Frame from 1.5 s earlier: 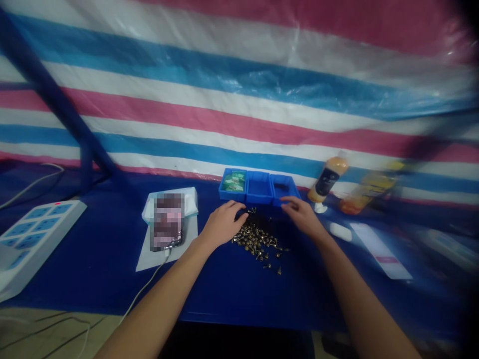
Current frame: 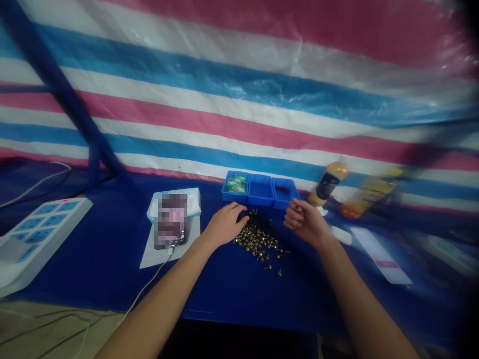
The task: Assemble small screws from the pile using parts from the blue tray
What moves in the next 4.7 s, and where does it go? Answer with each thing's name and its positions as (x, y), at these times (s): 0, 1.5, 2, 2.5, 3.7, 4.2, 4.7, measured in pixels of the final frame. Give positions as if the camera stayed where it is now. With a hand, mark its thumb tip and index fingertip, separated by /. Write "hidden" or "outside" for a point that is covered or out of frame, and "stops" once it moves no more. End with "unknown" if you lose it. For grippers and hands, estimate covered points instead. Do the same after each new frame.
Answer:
small dark screw: hidden (270, 222) (268, 216) (297, 204) hidden hidden hidden
small dark screw: hidden hidden hidden hidden hidden (274, 208) (292, 203)
right hand: (292, 201)/(299, 213) (273, 224)/(271, 225) (274, 220)/(268, 215) (294, 204)/(297, 217) (271, 225)/(267, 224) (276, 212)/(273, 209) (293, 199)/(290, 214)

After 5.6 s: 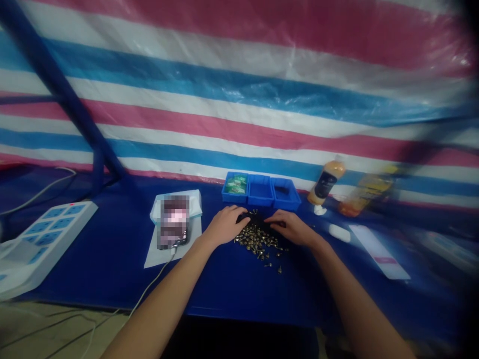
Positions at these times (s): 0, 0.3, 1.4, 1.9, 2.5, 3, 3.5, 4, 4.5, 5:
small dark screw: hidden hidden (272, 213) (278, 207) (297, 194) hidden hidden hidden hidden hidden
small dark screw: hidden hidden hidden hidden hidden hidden hidden (265, 217) (266, 215) (287, 196)
left hand: (250, 219)/(249, 213) (250, 219)/(249, 213) (251, 219)/(250, 214) (251, 220)/(250, 214) (251, 220)/(250, 214) (251, 220)/(250, 214) (251, 220)/(250, 214) (261, 221)/(262, 217) (260, 218)/(263, 213) (252, 209)/(256, 210)
right hand: (273, 225)/(265, 222) (269, 223)/(261, 219) (273, 212)/(274, 214) (279, 208)/(277, 208) (302, 192)/(296, 195) (271, 219)/(266, 217) (272, 215)/(269, 216) (267, 219)/(267, 212) (273, 214)/(271, 219) (289, 199)/(285, 198)

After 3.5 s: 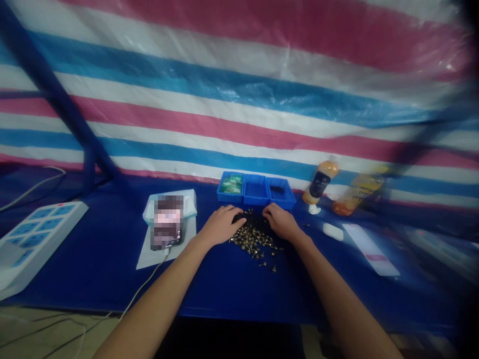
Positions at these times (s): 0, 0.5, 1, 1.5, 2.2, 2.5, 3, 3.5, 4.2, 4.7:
small dark screw: hidden (260, 216) (261, 214) (282, 196) hidden hidden hidden hidden hidden hidden
small dark screw: hidden hidden hidden hidden hidden (265, 209) (269, 205) (272, 209) (286, 202) hidden
left hand: (246, 219)/(245, 213) (255, 220)/(257, 216) (255, 217)/(258, 212) (246, 208)/(251, 209) (244, 209)/(247, 210) (244, 210)/(247, 209) (246, 212)/(247, 211) stops
right hand: (267, 214)/(264, 215) (262, 218)/(262, 211) (267, 213)/(266, 218) (283, 198)/(280, 198) (264, 223)/(259, 220) (266, 211)/(264, 211) (272, 208)/(269, 204) (271, 210)/(272, 209) (284, 203)/(290, 214) (278, 208)/(279, 212)

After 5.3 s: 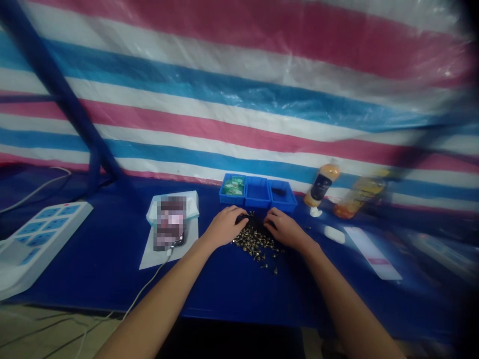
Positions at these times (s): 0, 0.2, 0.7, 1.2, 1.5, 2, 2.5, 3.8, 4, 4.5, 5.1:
small dark screw: hidden (267, 215) (275, 206) (285, 199) hidden hidden hidden hidden hidden hidden hidden
small dark screw: hidden hidden hidden hidden hidden hidden hidden hidden (267, 225) (271, 214) (288, 200)
right hand: (267, 224)/(265, 225) (269, 216)/(267, 217) (276, 209)/(275, 206) (287, 199)/(283, 205) (275, 214)/(273, 214) (274, 231)/(268, 231) (273, 236)/(270, 233) (269, 228)/(268, 228) (270, 227)/(268, 228) (277, 217)/(271, 215) (288, 200)/(287, 208)

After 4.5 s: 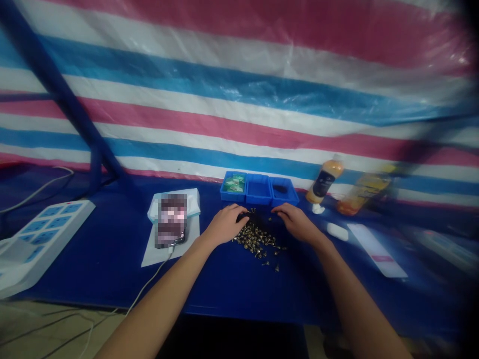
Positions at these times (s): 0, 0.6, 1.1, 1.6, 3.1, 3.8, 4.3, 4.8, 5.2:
small dark screw: (272, 211) (289, 197) hidden hidden hidden hidden hidden hidden hidden
small dark screw: hidden hidden hidden hidden hidden hidden (269, 225) (277, 209) (294, 195)
right hand: (278, 214)/(272, 212) (289, 197)/(288, 205) (277, 220)/(271, 219) (273, 229)/(264, 230) (296, 195)/(295, 204) (269, 231)/(267, 231) (272, 227)/(269, 225) (278, 209)/(279, 212) (297, 194)/(297, 202)

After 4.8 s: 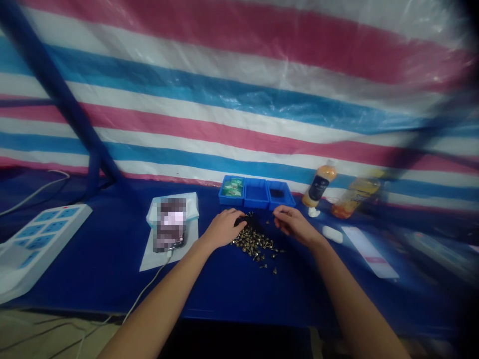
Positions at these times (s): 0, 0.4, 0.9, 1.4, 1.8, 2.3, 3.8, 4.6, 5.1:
small dark screw: (274, 212) (290, 199) hidden hidden hidden hidden hidden hidden hidden
left hand: (246, 222)/(247, 217) (247, 223)/(247, 217) (246, 222)/(247, 218) (237, 215)/(243, 212) (235, 218)/(246, 216) (237, 218)/(246, 216) (240, 218)/(246, 216) stops
right hand: (275, 212)/(277, 215) (293, 198)/(293, 205) (270, 231)/(263, 227) (268, 233)/(264, 233) (267, 235)/(263, 235) (272, 224)/(270, 222) (275, 224)/(274, 222) (278, 219)/(275, 219) (270, 233)/(264, 233)

